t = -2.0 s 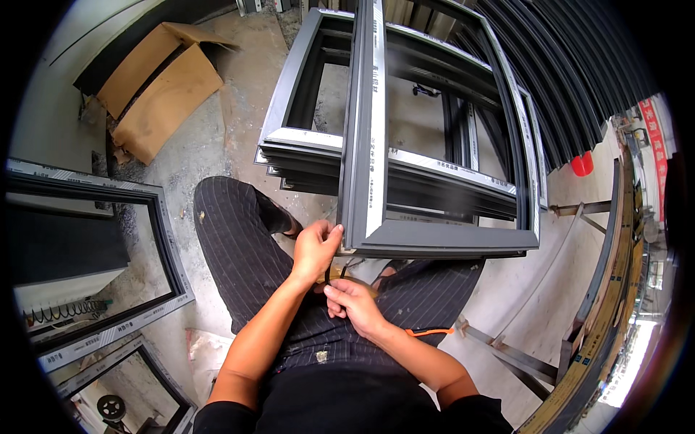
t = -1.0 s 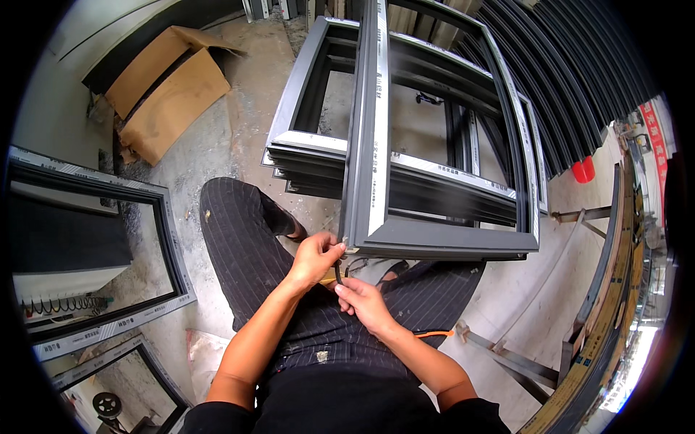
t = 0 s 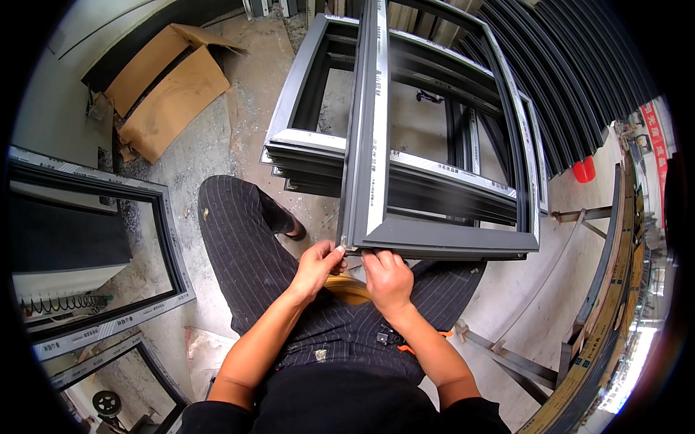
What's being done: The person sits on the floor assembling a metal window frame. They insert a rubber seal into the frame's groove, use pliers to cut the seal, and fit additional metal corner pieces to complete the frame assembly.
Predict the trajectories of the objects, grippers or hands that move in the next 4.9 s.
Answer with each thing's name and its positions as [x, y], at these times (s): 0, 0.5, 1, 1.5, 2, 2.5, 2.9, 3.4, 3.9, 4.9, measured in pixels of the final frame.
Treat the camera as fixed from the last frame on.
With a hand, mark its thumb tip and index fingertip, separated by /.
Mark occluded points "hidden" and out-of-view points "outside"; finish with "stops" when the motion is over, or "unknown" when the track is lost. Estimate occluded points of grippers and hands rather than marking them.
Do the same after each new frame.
gray metal window frame: [440, 132] [439, 134] [440, 133] [439, 134] [440, 134] [441, 133] [455, 133] [432, 127] [453, 132] [435, 130]
black rubber seal strip: [354, 254] [353, 253] [352, 253] [350, 255] [352, 253] [356, 252] [358, 251] [384, 242] [382, 235] [393, 287]
left hand: [343, 247]/[342, 256] [344, 247]/[340, 259] [342, 237]/[331, 240] [336, 243]/[332, 250] [344, 250]/[343, 260] [350, 252]/[353, 255] [350, 248]/[351, 249] [281, 199]/[283, 207] [276, 200]/[279, 208] [384, 292]/[380, 287]
right hand: [370, 264]/[366, 253] [369, 264]/[365, 252] [373, 265]/[367, 255] [371, 266]/[367, 256] [370, 266]/[365, 254] [368, 267]/[363, 254] [371, 269]/[369, 255] [445, 268]/[448, 263] [445, 258]/[450, 255] [404, 297]/[410, 284]

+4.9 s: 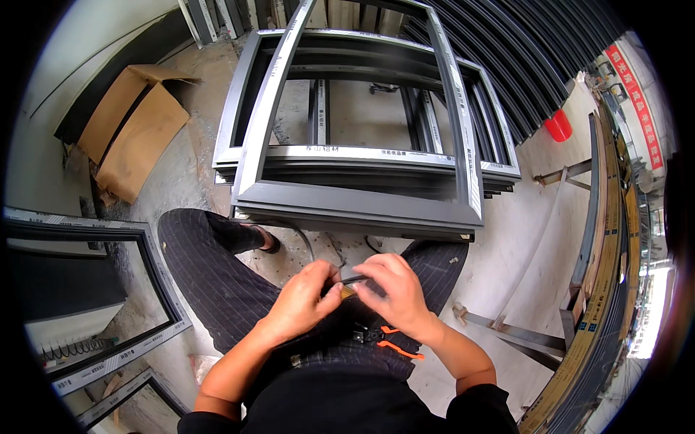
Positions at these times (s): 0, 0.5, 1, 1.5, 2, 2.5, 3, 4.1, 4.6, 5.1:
orange-handled pliers: [384, 340] [376, 332] [369, 309] [342, 292] [364, 285] [395, 341] [391, 345] stops
black rubber seal strip: [345, 281] [305, 264] [315, 265] [322, 273] [337, 274] [321, 239] [333, 237] stops
left hand: [338, 287]/[333, 283] [294, 273]/[290, 272] [305, 273]/[302, 275] [316, 286]/[313, 284] [337, 281]/[332, 277] [405, 261]/[405, 250] [364, 258]/[360, 248] [253, 218]/[254, 220] [276, 221]/[280, 226] [276, 223]/[280, 221]
right hand: [359, 290]/[362, 275] [371, 345]/[376, 327] [365, 319]/[342, 298] [333, 312]/[334, 301] [364, 292]/[373, 284] [393, 350]/[406, 333] [371, 247]/[367, 241] [386, 231]/[382, 236] [384, 233]/[384, 237] [388, 232]/[386, 241]

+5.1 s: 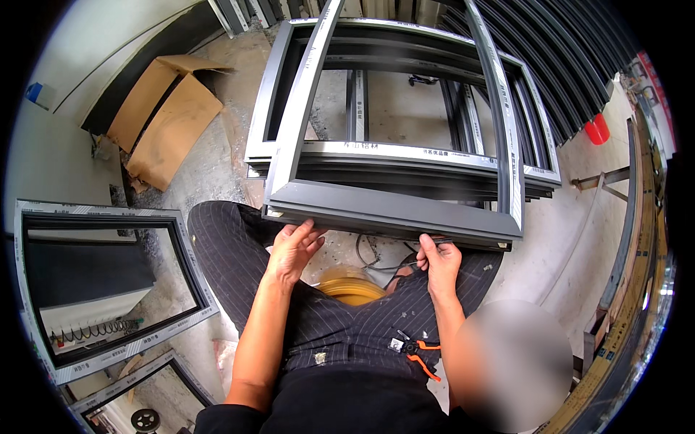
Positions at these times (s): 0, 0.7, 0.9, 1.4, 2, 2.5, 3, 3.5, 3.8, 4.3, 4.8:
gray metal window frame: [400, 113] [399, 113] [400, 113] [401, 113] [403, 114] [405, 115] [409, 114] [421, 116] stops
black rubber seal strip: [371, 234] [374, 237] [377, 237] [387, 236] [402, 237] [410, 238] [423, 239] [438, 243] stops
left hand: [310, 221]/[314, 219] [327, 220]/[328, 225] [338, 223]/[342, 229] [346, 225]/[349, 227] [376, 230]/[379, 231] [393, 232]/[395, 233] [406, 233]/[409, 240] [417, 258]/[422, 244] [419, 253]/[427, 240] [411, 250]/[416, 242] [415, 256]/[426, 240]
right hand: [425, 236]/[423, 245] [429, 239]/[426, 250] [429, 238]/[426, 247] [435, 245]/[438, 242] [435, 246]/[440, 243] [434, 247]/[439, 241] [449, 248]/[454, 243] [461, 253]/[466, 248] [452, 252]/[455, 244] stops

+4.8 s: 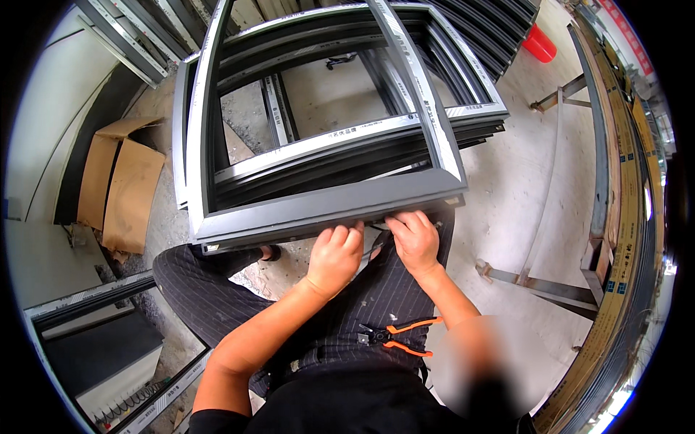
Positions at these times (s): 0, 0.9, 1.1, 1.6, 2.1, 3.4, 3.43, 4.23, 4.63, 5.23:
gray metal window frame: [313, 102] [303, 103] [302, 100] [285, 108] [287, 103] [167, 182] [165, 184] [147, 228] [122, 266] [118, 286]
black rubber seal strip: [374, 224] [375, 220] [352, 226] [315, 235] [319, 230] hidden hidden hidden hidden hidden
left hand: [354, 245]/[358, 225] [361, 248]/[370, 222] [356, 267]/[364, 244] [257, 242]/[267, 248] [218, 251]/[237, 252] [177, 292]/[203, 264] [172, 294]/[197, 267] [139, 318]/[156, 315] [179, 321]/[182, 325] [163, 330]/[179, 333]
right hand: [395, 229]/[390, 221] [389, 227]/[389, 220] [389, 230]/[392, 229] [386, 218]/[388, 219] [397, 218]/[382, 225] [210, 324]/[215, 286] [204, 324]/[208, 288] [251, 183]/[279, 175] [223, 245]/[250, 235] [233, 169]/[244, 154]

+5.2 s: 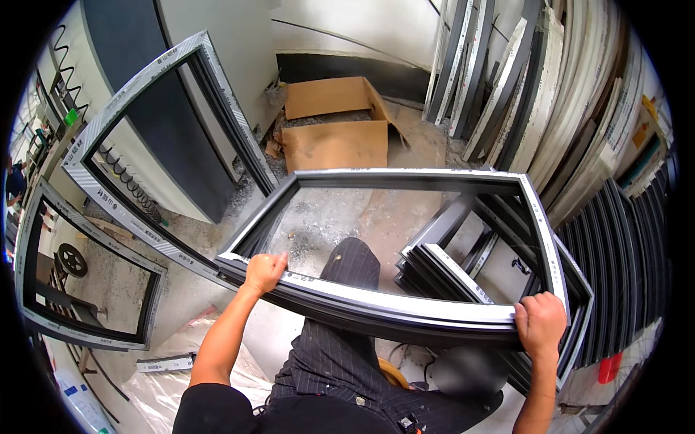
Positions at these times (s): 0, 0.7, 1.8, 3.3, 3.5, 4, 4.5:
gray metal window frame: [402, 247] [385, 257] [353, 266] [226, 165] [240, 179] stops
orange-handled pliers: [412, 425] [412, 425] [412, 425] [412, 425] outside [445, 413] [414, 392]
black rubber seal strip: [406, 361] [406, 361] [406, 361] [406, 361] [406, 361] [406, 361] [390, 370]
left hand: [285, 257]/[282, 270] [242, 264]/[254, 277] [264, 303]/[278, 299] [314, 241]/[316, 237] [404, 245]/[404, 241] [433, 302]/[431, 301] [417, 339]/[416, 331]
right hand: [517, 307]/[527, 309] [564, 286]/[554, 275] [455, 329]/[445, 315] [437, 382]/[436, 379] [404, 424]/[413, 418] [453, 398]/[444, 388] [399, 381]/[401, 381]

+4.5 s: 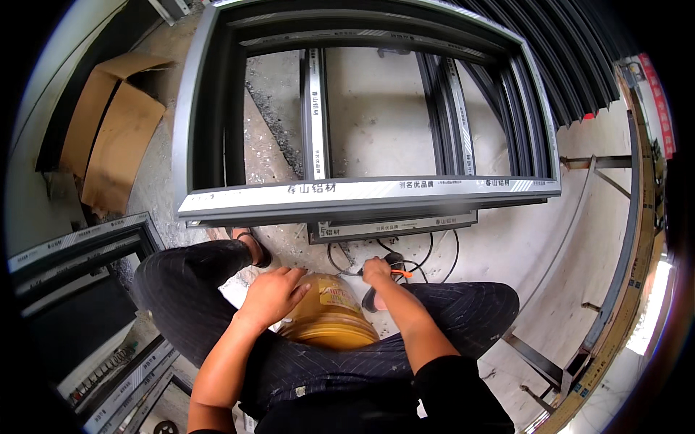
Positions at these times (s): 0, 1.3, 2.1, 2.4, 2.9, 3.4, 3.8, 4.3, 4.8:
gray metal window frame: [369, 100] [369, 100] [369, 100] [369, 100] [369, 100] [369, 100] [369, 100] [391, 96] [383, 102]
orange-handled pliers: [391, 272] [375, 348] [331, 359] [317, 365] [321, 361] [390, 370] [393, 377] stops
black rubber seal strip: [350, 271] [197, 285] [297, 308] [309, 320] [310, 316] [308, 299] [284, 296] [304, 273] [304, 273]
left hand: [304, 287]/[298, 275] [118, 281]/[142, 270] [273, 364]/[273, 355] [281, 375]/[275, 372] [286, 372]/[279, 370] [266, 354]/[264, 348] [236, 309]/[238, 299] [241, 187]/[231, 188] [305, 215]/[294, 220]
right hand: [368, 274]/[370, 269] [353, 354]/[359, 341] [325, 389]/[322, 355] [323, 387]/[313, 354] [329, 376]/[324, 361] [396, 379]/[398, 367] [394, 373]/[399, 359] [388, 185]/[400, 186] [442, 171]/[448, 174]

